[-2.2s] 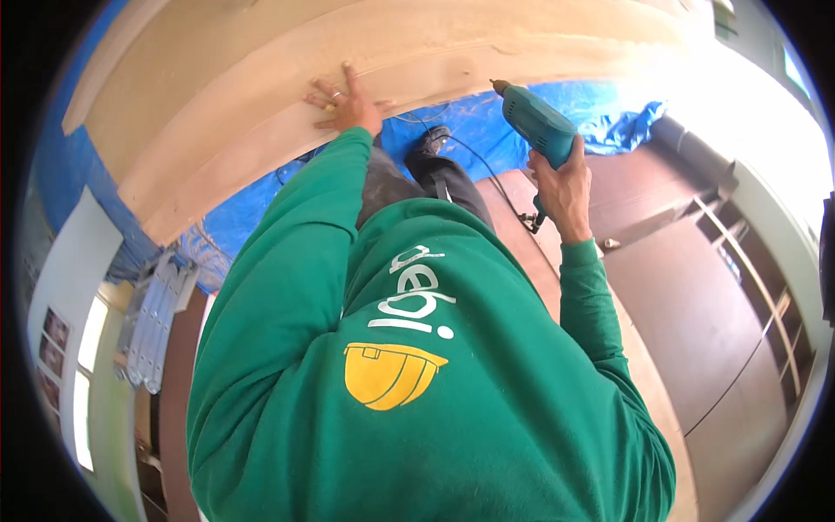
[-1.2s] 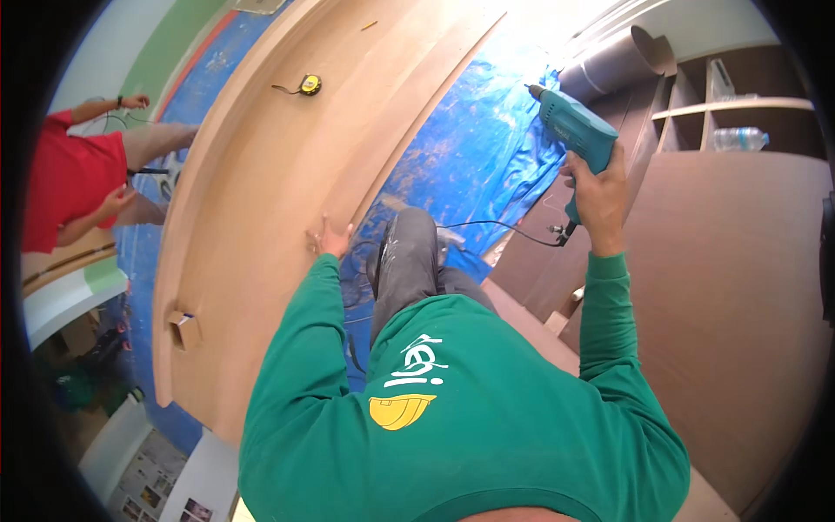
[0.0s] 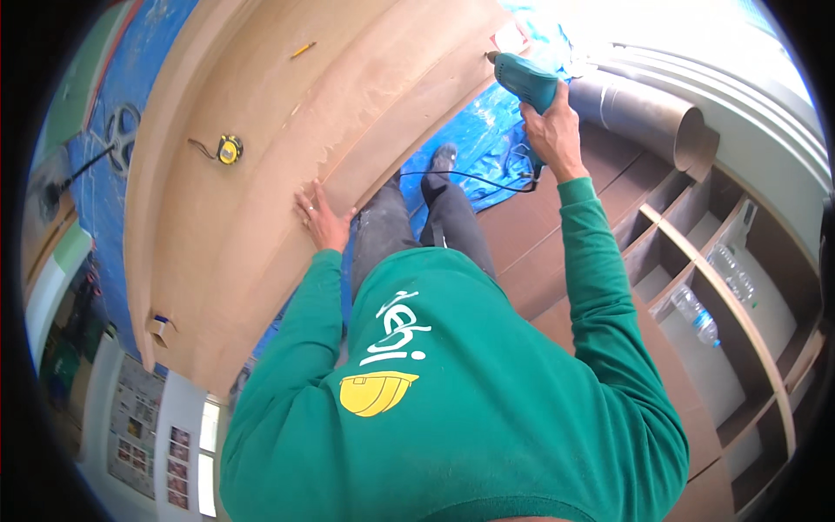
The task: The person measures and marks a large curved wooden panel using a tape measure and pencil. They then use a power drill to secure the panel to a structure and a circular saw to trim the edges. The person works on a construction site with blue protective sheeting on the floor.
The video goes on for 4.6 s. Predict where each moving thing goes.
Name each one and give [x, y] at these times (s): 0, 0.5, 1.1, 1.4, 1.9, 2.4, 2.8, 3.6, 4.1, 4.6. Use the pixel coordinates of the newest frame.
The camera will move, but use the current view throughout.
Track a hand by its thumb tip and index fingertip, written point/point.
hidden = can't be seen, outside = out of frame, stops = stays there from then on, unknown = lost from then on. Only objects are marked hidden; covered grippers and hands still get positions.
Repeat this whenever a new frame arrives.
teal power drill: [526, 82] [525, 61] [528, 53] [565, 69] [520, 110] [426, 162] [428, 176] [466, 204] [426, 251] [408, 267]
long narrow plywood strip: [320, 209] [320, 209] [320, 209] [320, 209] [304, 235] [316, 216] [318, 219] [341, 271] [346, 278] [363, 253]
left hand: [352, 211]/[315, 180] [347, 206]/[315, 177] [356, 204]/[322, 176] [355, 204]/[316, 177] [275, 255]/[292, 259] [273, 249]/[285, 254] [271, 257]/[278, 250] [330, 319]/[345, 299] [332, 315]/[346, 297] [333, 271]/[339, 265]
right hand: [527, 101]/[551, 82] [541, 79]/[546, 50] [551, 73]/[547, 43] [578, 96]/[583, 71] [529, 135]/[544, 102] [435, 192]/[453, 151] [440, 206]/[454, 158] [484, 226]/[479, 182] [446, 271]/[445, 242] [426, 287]/[417, 257]

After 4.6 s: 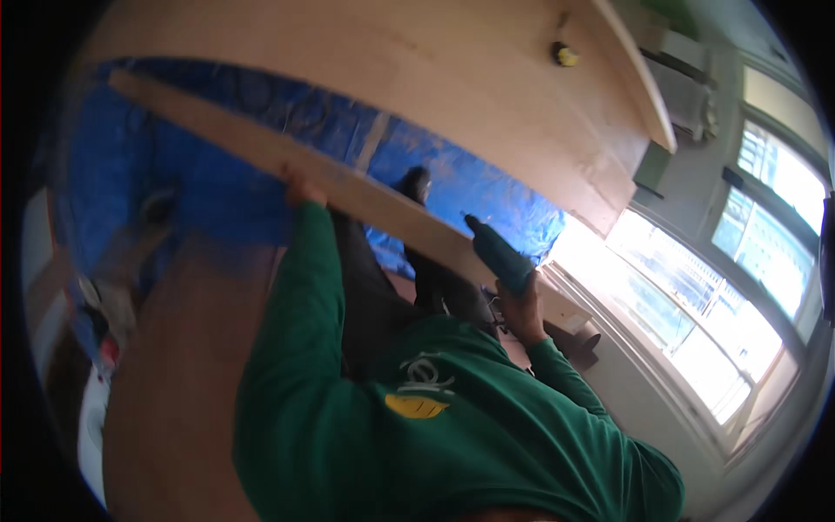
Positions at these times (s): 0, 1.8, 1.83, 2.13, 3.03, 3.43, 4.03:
teal power drill: [502, 258] [503, 282] [502, 281] [493, 283] [522, 255] [456, 156] [272, 81]
long narrow plywood strip: [333, 185] hidden hidden hidden [308, 117] stops
yellow tape measure: [564, 55] [588, 83] [589, 87] [595, 100] hidden hidden hidden
left hand: [319, 159]/[314, 162] [584, 95]/[589, 90] [587, 102]/[590, 99] [591, 113]/[590, 106] [405, 244]/[407, 214] [270, 301]/[268, 298] [275, 282]/[278, 281]
right hand: [501, 286]/[527, 262] [501, 296]/[513, 287] [501, 296]/[513, 287] [492, 297]/[499, 290] [525, 273]/[536, 255] [464, 186]/[484, 149] [300, 96]/[299, 36]

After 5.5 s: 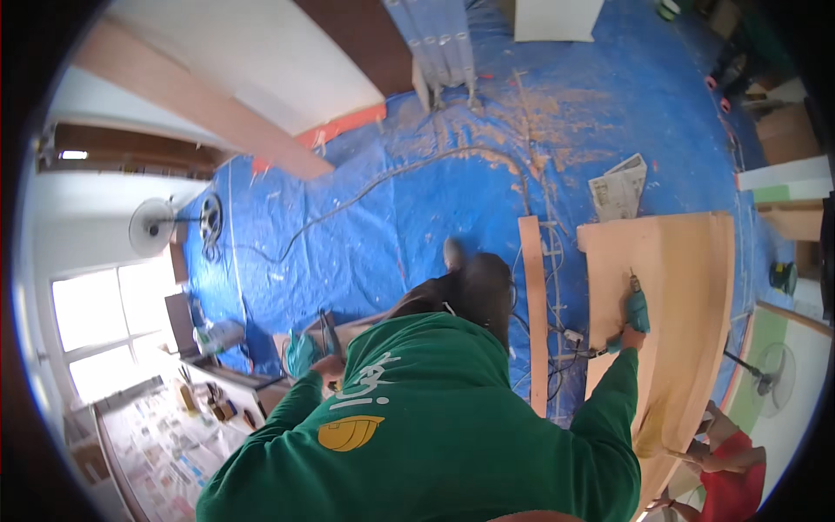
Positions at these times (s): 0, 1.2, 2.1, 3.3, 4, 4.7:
teal power drill: [635, 311] hidden hidden [661, 237] stops
yellow tape measure: [333, 385] outside outside outside outside hidden
left hand: [349, 372]/[348, 370] outside outside unknown
right hand: [629, 323]/[644, 330] [552, 69]/[551, 69] outside unknown

